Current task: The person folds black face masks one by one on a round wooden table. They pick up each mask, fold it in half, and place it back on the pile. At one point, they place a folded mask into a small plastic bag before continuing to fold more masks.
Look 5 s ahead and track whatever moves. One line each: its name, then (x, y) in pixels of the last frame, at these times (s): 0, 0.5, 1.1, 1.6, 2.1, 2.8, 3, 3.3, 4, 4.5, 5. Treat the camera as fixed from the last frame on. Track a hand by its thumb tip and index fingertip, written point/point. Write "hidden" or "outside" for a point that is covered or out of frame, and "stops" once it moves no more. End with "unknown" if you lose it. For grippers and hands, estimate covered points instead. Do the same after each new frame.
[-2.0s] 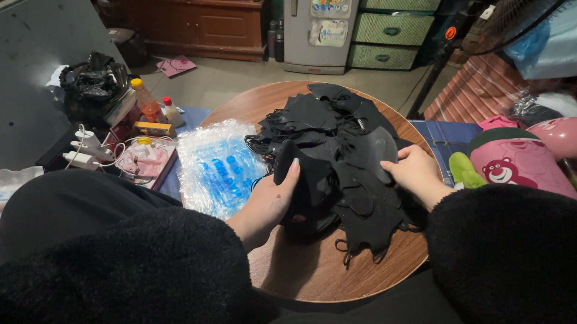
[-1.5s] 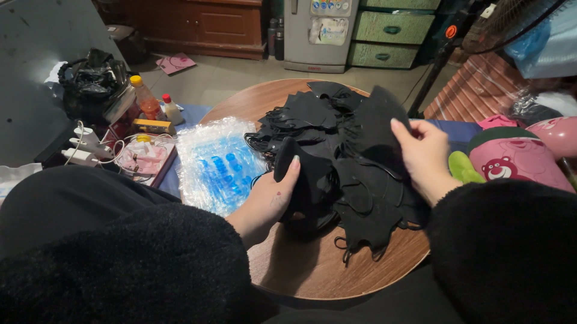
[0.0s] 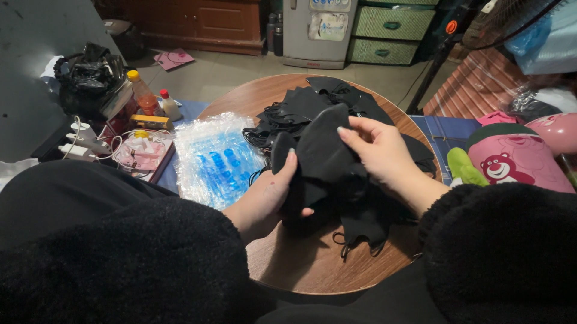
stack of folded black face masks: (285, 162) (286, 159) (303, 172) (304, 166) (308, 169) (305, 171) stops
black face mask: (326, 151) (318, 163) (315, 167) hidden hidden hidden hidden hidden hidden hidden hidden
left hand: (299, 144)/(305, 173) (309, 144)/(310, 171) (323, 154)/(318, 172) (325, 167)/(319, 178) (323, 167)/(316, 182) (320, 171)/(314, 189) (317, 179)/(312, 193) (315, 180)/(311, 196) (301, 184)/(302, 180) stops
right hand: (339, 133)/(340, 121) (325, 144)/(326, 130) (323, 150)/(322, 135) (322, 154)/(320, 142) (319, 155)/(315, 142) (305, 156)/(300, 125) (298, 166)/(290, 145) (294, 163)/(293, 136) (293, 161)/(301, 140) stops

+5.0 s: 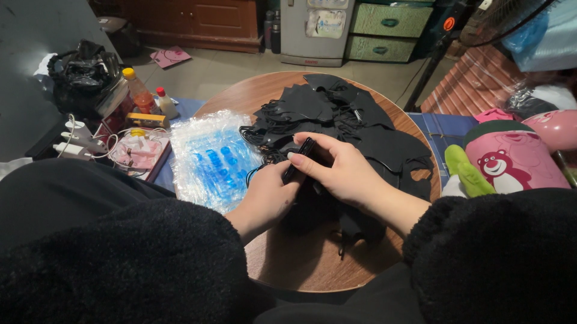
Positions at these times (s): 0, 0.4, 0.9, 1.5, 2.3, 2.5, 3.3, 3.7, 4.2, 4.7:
stack of folded black face masks: (301, 171) (301, 171) (303, 172) (297, 165) (298, 169) (299, 169) (279, 160) (291, 157) (309, 174) (303, 174)
black face mask: hidden hidden hidden (386, 144) (383, 146) (368, 141) (322, 152) (320, 171) hidden hidden
left hand: (298, 181)/(300, 179) (297, 185)/(301, 181) (300, 181)/(301, 180) (295, 145)/(299, 174) (296, 149)/(299, 178) (296, 149)/(299, 179) (294, 137)/(299, 168) (318, 147)/(318, 174) (327, 159)/(324, 180) (319, 173)/(316, 186)
right hand: (290, 161)/(294, 139) (290, 162)/(293, 140) (288, 161)/(294, 140) (376, 161)/(396, 153) (389, 155)/(388, 155) (390, 140)/(390, 139) (337, 132)/(353, 95) (313, 134)/(319, 122) (309, 143)/(314, 133) (295, 158)/(288, 140)

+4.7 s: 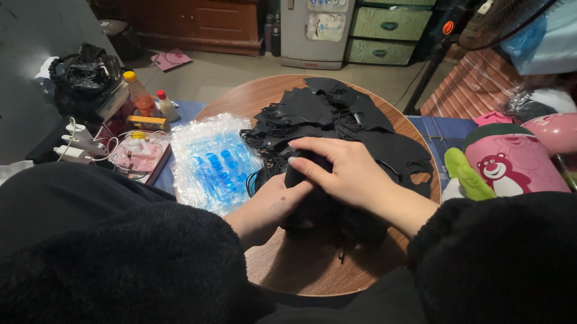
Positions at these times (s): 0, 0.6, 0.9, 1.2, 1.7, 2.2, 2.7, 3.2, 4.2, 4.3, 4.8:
stack of folded black face masks: (305, 178) (304, 185) (303, 186) (303, 193) (302, 192) (302, 188) (297, 170) (290, 169) (291, 170) (292, 171) (294, 161)
black face mask: hidden hidden hidden hidden hidden hidden hidden (395, 152) (401, 91) (391, 112) (318, 175)
left hand: (321, 177)/(318, 191) (312, 176)/(307, 194) (307, 177)/(305, 196) (302, 180)/(306, 198) (302, 175)/(305, 198) (310, 175)/(305, 201) (288, 135)/(294, 175) (275, 126)/(283, 167) (278, 127)/(287, 166) (279, 128)/(290, 164) (306, 140)/(309, 167)
right hand: (297, 162)/(290, 145) (291, 172)/(281, 149) (290, 172)/(280, 144) (289, 173)/(279, 150) (291, 172)/(284, 141) (295, 170)/(295, 136) (337, 175)/(331, 149) (390, 160)/(407, 170) (427, 71)/(417, 82) (411, 82)/(401, 92) (319, 149)/(315, 129)

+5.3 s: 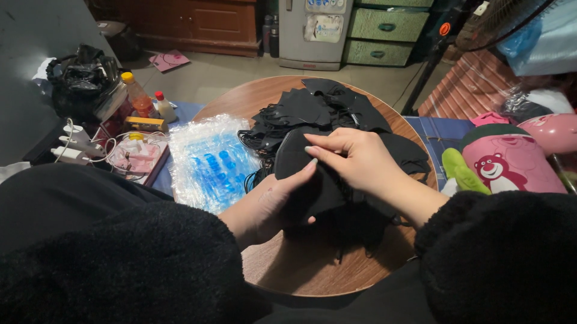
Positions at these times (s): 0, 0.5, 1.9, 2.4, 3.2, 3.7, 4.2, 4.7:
stack of folded black face masks: (308, 176) (308, 173) (267, 160) (267, 160) (268, 162) (270, 162) (275, 162) (281, 160)
black face mask: hidden hidden (354, 186) (353, 185) (356, 180) (334, 166) (321, 149) (318, 160)
left hand: (319, 161)/(317, 173) (322, 166)/(319, 182) (270, 129)/(273, 161) (269, 133)/(269, 166) (264, 130)/(268, 161) (268, 130)/(268, 161) (284, 127)/(287, 162) (290, 130)/(306, 162)
right hand: (315, 152)/(308, 136) (314, 151)/(308, 132) (329, 173)/(339, 152) (329, 180)/(339, 165) (350, 145)/(355, 145) (331, 157)/(341, 152) (333, 133)/(342, 112) (324, 139)/(325, 121)

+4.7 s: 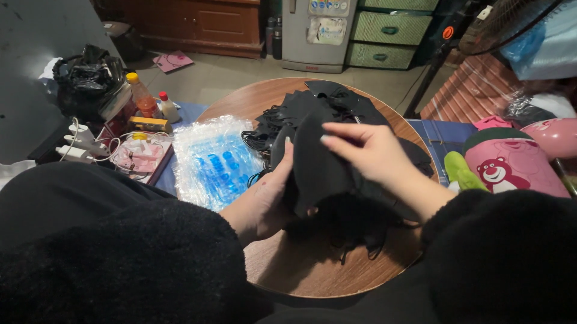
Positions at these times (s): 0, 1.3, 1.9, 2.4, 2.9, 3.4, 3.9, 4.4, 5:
stack of folded black face masks: (283, 162) (305, 176) (307, 183) (301, 174) (316, 178) (322, 168) (324, 173) (322, 168) (336, 166)
clear plastic bag with blue print: hidden hidden hidden hidden (218, 167) (221, 174) (220, 169) (161, 77) (304, 140)
left hand: (293, 132)/(308, 164) (321, 178)/(316, 190) (314, 165)/(312, 197) (290, 140)/(294, 181) (309, 144)/(311, 186) (208, 162)/(191, 172) (200, 158)/(195, 170) (152, 90)/(165, 104) (269, 123)/(281, 126)
right hand: (326, 141)/(327, 124) (301, 164)/(295, 127) (303, 179)/(298, 132) (339, 190)/(332, 162) (322, 170)/(317, 163) (331, 160)/(328, 151) (330, 164)/(327, 156) (334, 158)/(330, 151) (348, 146)/(340, 145)

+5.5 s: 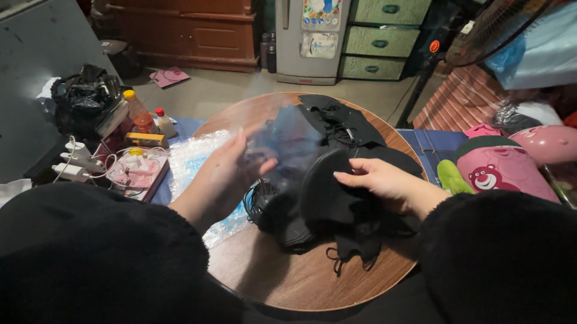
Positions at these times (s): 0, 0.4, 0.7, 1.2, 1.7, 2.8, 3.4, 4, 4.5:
stack of folded black face masks: (334, 191) (307, 200) (311, 205) (311, 210) (323, 185) (307, 181) (313, 193) (309, 182) (325, 169)
clear plastic bag with blue print: (279, 140) (296, 166) (299, 166) (293, 165) (295, 147) (310, 170) (321, 188) (308, 176) (324, 160)
left hand: (242, 133)/(260, 130) (285, 165)/(294, 160) (294, 176)/(302, 181) (292, 170)/(303, 168) (306, 189)/(321, 163) (351, 222)/(371, 196) (282, 167)/(282, 178) (280, 158)/(283, 171) (298, 162)/(300, 176)
right hand: (337, 179)/(333, 175) (323, 194)/(314, 187) (318, 203)/(306, 184) (316, 195)/(309, 184) (324, 159)/(326, 169) (330, 169)/(319, 167) (318, 189)/(321, 182) (341, 148)/(329, 156) (341, 145)/(334, 154)

